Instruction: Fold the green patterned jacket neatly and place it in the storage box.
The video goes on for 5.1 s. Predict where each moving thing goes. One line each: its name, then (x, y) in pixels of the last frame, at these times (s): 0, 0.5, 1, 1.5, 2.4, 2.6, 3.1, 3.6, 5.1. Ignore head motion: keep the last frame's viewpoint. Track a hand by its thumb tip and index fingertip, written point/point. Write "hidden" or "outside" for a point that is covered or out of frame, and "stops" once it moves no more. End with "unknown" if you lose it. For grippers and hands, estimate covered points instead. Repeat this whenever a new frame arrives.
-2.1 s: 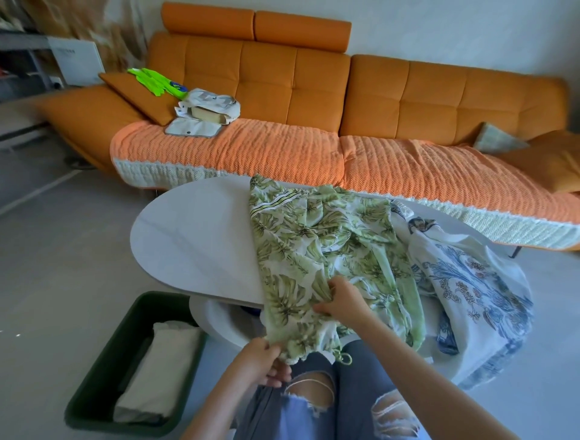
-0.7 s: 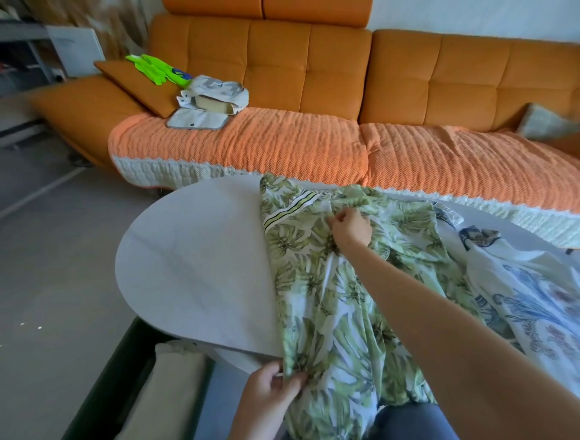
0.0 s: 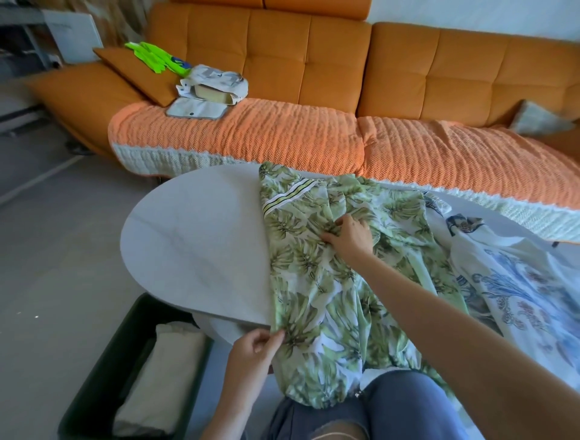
green leaf-patterned jacket: (340, 281) (351, 285) (360, 274) (354, 265) (328, 265) (323, 264) (326, 273) (335, 264) (331, 289)
left hand: (292, 327)/(284, 346) (299, 292)/(301, 286) (375, 240)/(363, 219) (363, 213)/(361, 216) (313, 187)/(328, 179) (320, 186)/(326, 182) (339, 231)/(342, 219) (357, 324)/(385, 290) (292, 344)/(303, 347)
right hand: (322, 229)/(338, 222) (340, 260)/(331, 247) (430, 229)/(438, 239) (398, 207)/(401, 197) (358, 271)/(348, 249) (326, 294)/(325, 266) (361, 287)/(348, 271) (403, 371)/(408, 340) (398, 327)/(413, 337)

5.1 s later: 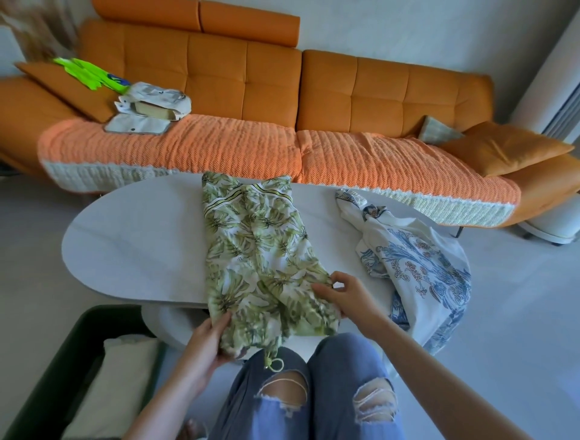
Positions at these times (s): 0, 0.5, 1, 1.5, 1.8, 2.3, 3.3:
green leaf-patterned jacket: (261, 265) (261, 269) (259, 271) (261, 274) (261, 274) (256, 246) (258, 236)
left hand: (232, 313)/(241, 315) (252, 333)/(258, 333) (256, 326)/(260, 335) (196, 349)/(201, 305) (184, 348)/(237, 307) (222, 284)/(236, 287) (212, 261)/(201, 279)
right hand: (311, 285)/(324, 292) (302, 321)/(314, 295) (285, 338)/(274, 304) (352, 297)/(306, 280) (330, 313)/(286, 291) (301, 282)/(290, 277) (312, 256)/(319, 267)

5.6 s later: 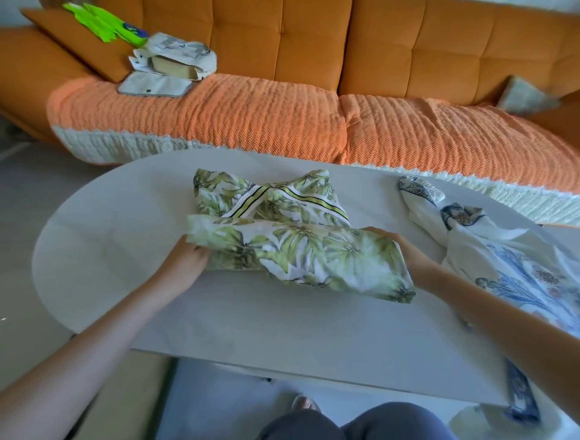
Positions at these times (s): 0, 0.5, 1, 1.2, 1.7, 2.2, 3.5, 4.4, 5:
green leaf-patterned jacket: (290, 236) (282, 247) (278, 204) (281, 212) (269, 215) (265, 215) (262, 220) (247, 241) (171, 286)
left hand: (211, 242)/(215, 239) (211, 244)/(227, 253) (198, 183)/(205, 215) (224, 200)/(220, 216) (189, 211)/(181, 231) (214, 190)/(187, 183) (200, 192)/(182, 216) (193, 240)/(194, 217) (74, 328)/(93, 259)

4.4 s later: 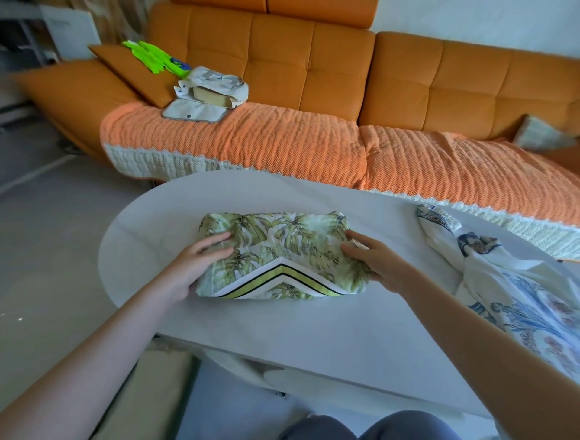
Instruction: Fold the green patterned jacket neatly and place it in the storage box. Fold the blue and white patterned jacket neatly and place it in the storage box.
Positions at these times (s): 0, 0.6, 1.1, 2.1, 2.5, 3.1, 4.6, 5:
green leaf-patterned jacket: (281, 254) (220, 287) (114, 324) (99, 398) (129, 402) (138, 400) (181, 357) (181, 357)
blue and white patterned jacket: (521, 299) (521, 299) hidden hidden hidden hidden outside outside
left hand: (237, 249)/(238, 229) (157, 311)/(159, 259) (53, 380)/(11, 316) (100, 436)/outside (132, 427)/outside outside/(128, 426) (409, 302)/(408, 285) (420, 324)/(415, 308)
right hand: (340, 246)/(342, 231) (285, 290)/(271, 249) (196, 301)/(174, 249) unknown

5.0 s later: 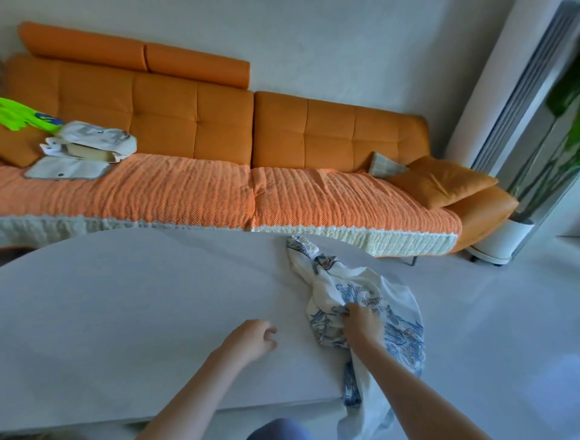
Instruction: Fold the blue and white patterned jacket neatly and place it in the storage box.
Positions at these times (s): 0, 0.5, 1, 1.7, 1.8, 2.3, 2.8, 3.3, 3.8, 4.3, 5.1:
blue and white patterned jacket: (367, 313) (334, 323) (274, 322) (257, 317) (256, 316) (252, 309) (247, 310) (255, 316) (235, 307) (231, 314) (230, 319)
left hand: (273, 341)/(274, 328) (252, 289)/(269, 308) (175, 272)/(192, 264) (158, 291)/(135, 273) (181, 300)/(172, 283) (181, 299)/(183, 278) (166, 320)/(144, 309) (200, 310)/(204, 310) (143, 268)/(103, 254) (193, 344)/(170, 302) (194, 332)/(192, 305)
right hand: (348, 312)/(345, 312) (259, 267)/(258, 274) (260, 303)/(275, 282) (286, 266)/(289, 259) (279, 269)/(284, 259) (285, 243)/(288, 239) (265, 297)/(268, 272) (275, 308)/(271, 296) (260, 283)/(277, 297) (290, 336)/(290, 308) (289, 287)/(322, 283)

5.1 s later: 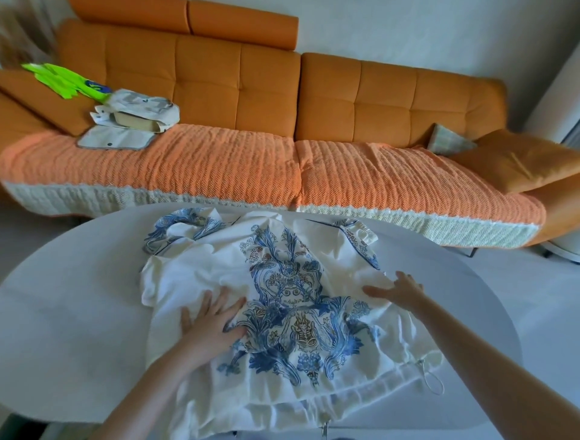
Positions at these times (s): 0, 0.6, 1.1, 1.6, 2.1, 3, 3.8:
blue and white patterned jacket: (285, 313) (262, 320) (220, 306) (238, 313) (246, 312) (237, 315) (185, 318)
left hand: (247, 324)/(244, 293) (256, 238)/(273, 267) (182, 268)/(178, 259) (276, 279)/(281, 288) (229, 275)/(233, 276) (266, 260)/(251, 263) (156, 283)/(176, 257)
right hand: (355, 282)/(388, 279) (241, 284)/(251, 237) (316, 298)/(316, 287) (306, 248)/(302, 249) (269, 215)/(265, 207) (258, 264)/(255, 267) (242, 272)/(239, 253)

